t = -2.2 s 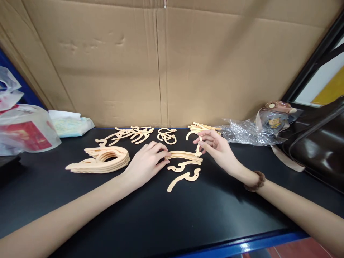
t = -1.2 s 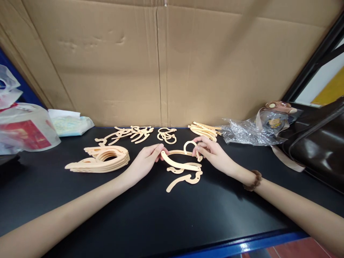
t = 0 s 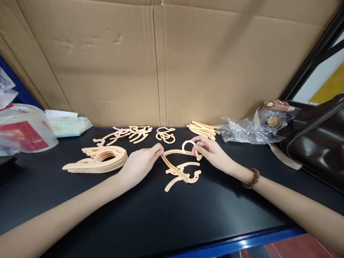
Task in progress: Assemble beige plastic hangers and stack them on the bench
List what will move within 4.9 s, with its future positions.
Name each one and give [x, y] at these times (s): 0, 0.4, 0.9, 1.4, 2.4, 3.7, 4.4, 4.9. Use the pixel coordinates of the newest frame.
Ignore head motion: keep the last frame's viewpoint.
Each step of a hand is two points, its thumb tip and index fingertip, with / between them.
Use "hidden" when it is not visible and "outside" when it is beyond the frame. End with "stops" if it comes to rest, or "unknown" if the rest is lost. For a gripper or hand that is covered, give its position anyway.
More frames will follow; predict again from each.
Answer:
beige plastic hanger hook: [191, 143] [190, 144] [190, 143] [188, 144] [180, 153] [180, 152] [182, 150] [167, 138]
beige curved hanger arm: [174, 168] [173, 175] [167, 157] [168, 164] [154, 160] [160, 162] [156, 166] [158, 157]
left hand: [162, 151]/[160, 157] [170, 159]/[171, 162] [170, 162]/[171, 150] [174, 167]/[177, 163] [173, 165]/[168, 171] [176, 168]/[173, 172] [176, 167]/[177, 166] [168, 154]/[164, 153]
right hand: [195, 146]/[191, 144] [194, 147]/[190, 145] [193, 146]/[190, 145] [191, 147]/[187, 148] [179, 160]/[175, 149] [179, 165]/[175, 155] [181, 157]/[179, 149] [190, 149]/[185, 152]

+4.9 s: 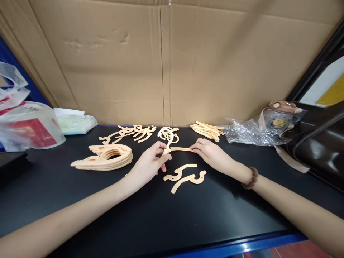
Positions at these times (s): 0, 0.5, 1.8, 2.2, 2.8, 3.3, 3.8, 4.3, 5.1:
beige plastic hanger hook: [172, 137] [176, 140] [176, 144] [181, 147] [181, 151] [181, 149] [183, 148] [183, 148] [178, 146]
beige curved hanger arm: [163, 156] [159, 165] [159, 172] [158, 171] [155, 173] [153, 175] [156, 175] [159, 175] [157, 171]
beige curved hanger arm: [183, 149] [184, 157] [186, 164] [186, 165] [186, 166] [186, 166] [187, 166] [188, 167] [186, 164]
left hand: [172, 153]/[169, 152] [175, 152]/[175, 157] [178, 162]/[178, 166] [177, 164]/[179, 168] [176, 165]/[180, 167] [176, 165]/[181, 165] [178, 167]/[183, 165] [178, 168]/[181, 166] [177, 163]/[178, 158]
right hand: [194, 148]/[189, 151] [190, 154]/[196, 158] [190, 159]/[194, 162] [189, 161]/[194, 162] [189, 162]/[194, 164] [190, 161]/[194, 163] [190, 162]/[195, 164] stops

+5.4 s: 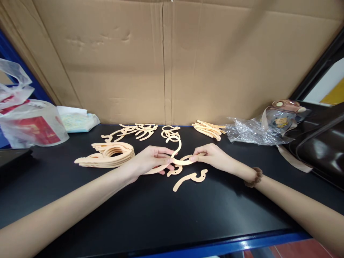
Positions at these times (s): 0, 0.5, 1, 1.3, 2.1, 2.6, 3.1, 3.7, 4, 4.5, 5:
beige plastic hanger hook: [180, 143] [181, 128] [185, 129] [199, 132] hidden hidden [210, 134] [208, 136] [207, 136] [207, 136] [204, 141]
beige curved hanger arm: [158, 169] [171, 151] [173, 148] [180, 153] [191, 144] [189, 150] [187, 153] [186, 156] [185, 157] stops
beige curved hanger arm: [187, 163] [193, 143] [195, 143] [228, 147] hidden hidden [235, 160] [233, 162] [231, 161] [229, 160] [228, 160]
beige notched hanger end piece: [179, 168] [179, 168] [179, 168] [179, 168] [179, 148] [158, 157] [165, 154] [166, 156] [167, 157] [167, 158] hidden
left hand: [178, 159]/[178, 155] [175, 154]/[176, 148] [172, 154]/[176, 149] [182, 155]/[184, 152] [171, 145]/[170, 149] [166, 138]/[166, 141] [177, 157]/[175, 152] [177, 159]/[164, 164] [179, 161]/[165, 164] [179, 161]/[166, 165] [177, 162]/[169, 167]
right hand: [189, 158]/[196, 164] [196, 140]/[202, 151] [199, 139]/[202, 136] [186, 156]/[177, 147] [197, 147]/[197, 150] [192, 152]/[195, 154] [190, 155]/[192, 156] [188, 158]/[191, 159] [188, 160]/[191, 161] stops

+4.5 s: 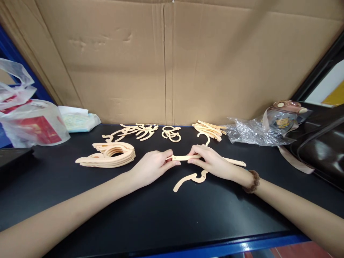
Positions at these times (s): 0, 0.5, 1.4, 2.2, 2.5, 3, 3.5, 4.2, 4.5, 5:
beige plastic hanger hook: [207, 136] [205, 142] [204, 143] [210, 136] [203, 132] [194, 139] [182, 150] [177, 154] hidden hidden
beige curved hanger arm: [186, 158] [186, 160] [185, 163] [186, 162] [185, 159] [181, 159] [177, 160] [162, 156] [159, 156] [155, 159]
beige curved hanger arm: [230, 161] [229, 161] [229, 162] [231, 162] [226, 154] [205, 152] [202, 157] [201, 162] [198, 169] [189, 190]
beige notched hanger end piece: [168, 158] hidden hidden [184, 154] [183, 153] [174, 156] [168, 152] [162, 153] [160, 156] [156, 162]
beige notched hanger end piece: [191, 177] [191, 177] [191, 177] [191, 177] [191, 177] [191, 177] [191, 177] [200, 177] [231, 178] [221, 170]
left hand: [180, 162]/[167, 165] [178, 163]/[169, 167] [179, 166]/[180, 156] [181, 167]/[179, 152] [178, 164]/[178, 154] [175, 163]/[177, 158] [164, 156]/[171, 151] [181, 172]/[190, 169] [183, 179]/[184, 176] [190, 184]/[176, 189]
right hand: [189, 160]/[192, 161] [187, 162]/[192, 164] [188, 165]/[190, 168] [188, 166]/[191, 165] [189, 163]/[194, 156] [195, 154]/[198, 146] [190, 165]/[186, 159] [210, 175]/[212, 181] [222, 162]/[227, 165] [208, 165]/[211, 166]

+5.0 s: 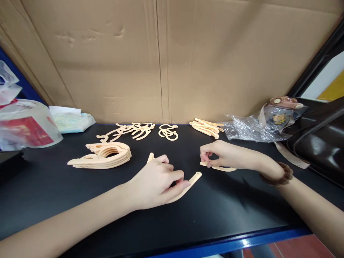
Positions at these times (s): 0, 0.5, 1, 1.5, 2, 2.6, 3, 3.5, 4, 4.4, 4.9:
beige plastic hanger hook: hidden hidden [158, 155] [162, 147] [164, 149] [165, 147] [160, 145] [164, 146] [166, 149] [166, 150] [167, 152]
beige curved hanger arm: [150, 158] [143, 174] [139, 165] [144, 156] [146, 156] [145, 155] [139, 158] stops
beige curved hanger arm: [186, 188] [188, 186] [185, 188] [183, 184] [183, 180] [184, 181] [185, 182] stops
beige notched hanger end piece: [152, 162] [148, 169] [141, 153] [146, 143] [151, 143] [148, 143] [138, 146] [143, 145] [144, 147] stops
beige notched hanger end piece: [218, 168] [211, 169] [220, 172] [206, 171] [206, 174] [205, 178] [205, 180] [205, 182] [205, 182] [205, 180] [206, 179]
left hand: [187, 183]/[173, 189] [199, 192]/[188, 180] [187, 194]/[192, 193] [196, 191]/[183, 186] [195, 184]/[183, 186] [194, 186]/[184, 185] [194, 187]/[184, 186] [196, 190]/[185, 191] [198, 192]/[186, 192] [196, 191]/[188, 191] [199, 193]/[188, 190]
right hand: [206, 163]/[208, 164] [203, 165]/[201, 168] [207, 165]/[206, 169] [205, 168]/[205, 175] [202, 180]/[202, 181] [202, 183]/[203, 183] [201, 185]/[205, 185] [202, 189]/[205, 188] [199, 190]/[205, 188] stops

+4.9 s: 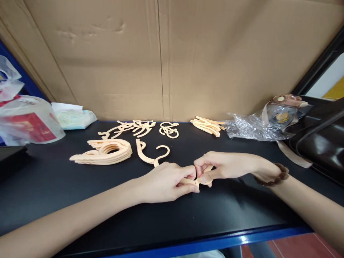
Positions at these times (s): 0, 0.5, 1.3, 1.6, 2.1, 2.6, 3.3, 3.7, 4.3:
beige plastic hanger hook: [167, 149] [167, 147] [173, 142] [176, 146] [191, 139] [194, 149] [188, 154] [186, 154] [185, 157]
beige curved hanger arm: [141, 156] [142, 156] [148, 151] [150, 153] [174, 153] [185, 164] [178, 165] [175, 168] [176, 169]
beige curved hanger arm: [184, 181] [184, 182] [195, 165] [197, 164] [200, 153] [202, 152] [191, 152] [190, 153] [188, 155]
beige notched hanger end piece: [143, 145] [143, 145] [149, 146] [152, 149] [163, 152] [174, 155] [171, 159] [170, 162] [169, 165]
beige notched hanger end piece: [206, 176] [206, 178] [217, 155] [203, 149] [213, 150] [196, 145] [181, 149] [176, 155] [172, 158]
left hand: [199, 190]/[187, 187] [200, 193]/[186, 188] [177, 165]/[188, 166] [177, 165]/[193, 166] [170, 156]/[176, 147] [174, 161]/[178, 155] [176, 168]/[180, 163] [182, 173]/[185, 151] [180, 176]/[181, 156]
right hand: [199, 185]/[206, 184] [200, 188]/[204, 188] [208, 170]/[213, 164] [211, 163]/[206, 157] [212, 151]/[204, 154] [206, 147]/[203, 149] [192, 174]/[185, 156] [192, 177]/[179, 157] [191, 181]/[176, 158]

